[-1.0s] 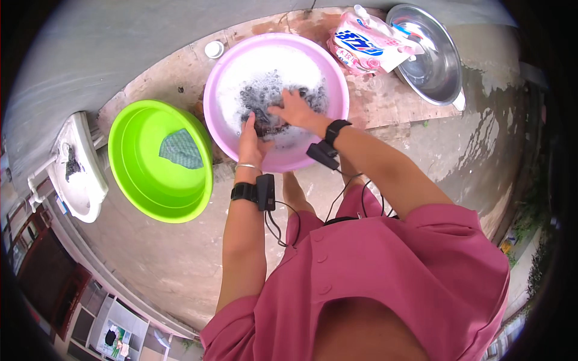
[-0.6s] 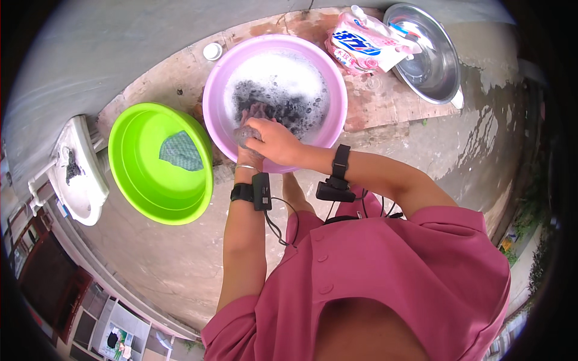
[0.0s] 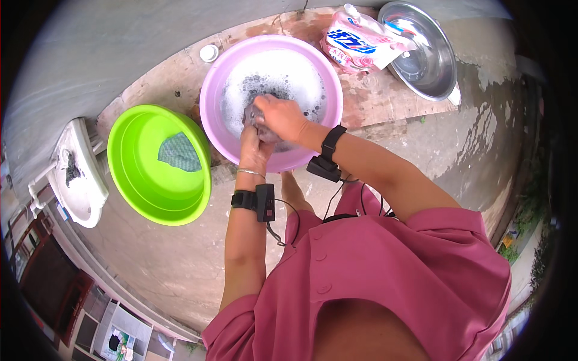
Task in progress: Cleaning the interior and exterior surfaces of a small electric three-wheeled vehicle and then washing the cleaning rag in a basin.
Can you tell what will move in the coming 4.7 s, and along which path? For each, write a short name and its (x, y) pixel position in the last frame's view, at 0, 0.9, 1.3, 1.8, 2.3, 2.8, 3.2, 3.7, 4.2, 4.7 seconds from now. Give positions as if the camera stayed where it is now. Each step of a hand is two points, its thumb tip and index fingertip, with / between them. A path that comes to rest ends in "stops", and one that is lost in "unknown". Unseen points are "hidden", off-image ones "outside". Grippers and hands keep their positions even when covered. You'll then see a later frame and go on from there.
mauve-gray cleaning rag: (260, 121) (258, 133) (268, 129) (284, 106) (263, 108) (259, 132) (275, 122) (272, 110) (262, 133) (276, 114)
left hand: (253, 114)/(262, 108) (246, 115)/(263, 107) (253, 109)/(267, 106) (255, 126)/(241, 104) (248, 105)/(252, 109) (244, 109)/(259, 105) (258, 106)/(271, 103) (258, 106)/(263, 109) stops
right hand: (262, 117)/(262, 105) (249, 135)/(250, 123) (260, 121)/(263, 111) (323, 54)/(324, 60) (264, 112)/(267, 93) (249, 138)/(255, 128) (263, 106)/(270, 102) (280, 108)/(279, 91) (253, 139)/(259, 130) (278, 100)/(283, 87)

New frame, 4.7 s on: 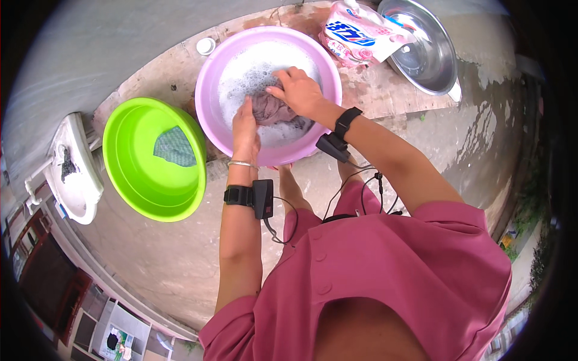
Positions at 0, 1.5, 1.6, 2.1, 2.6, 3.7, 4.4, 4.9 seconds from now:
mauve-gray cleaning rag: (270, 108) (252, 76) (252, 82) (267, 94) (256, 87) (231, 113) (243, 104) (229, 71)
left hand: (249, 100)/(256, 102) (210, 67)/(236, 49) (215, 64)/(240, 52) (261, 65)/(262, 63) (254, 63)/(257, 64) (185, 58)/(225, 53) (256, 76)/(247, 64) (236, 56)/(227, 59)
right hand: (272, 94)/(276, 80) (286, 48)/(256, 72) (285, 42)/(245, 67) (256, 120)/(267, 111) (265, 112)/(269, 89) (230, 82)/(206, 98) (223, 114)/(233, 114) (225, 105)/(233, 89)

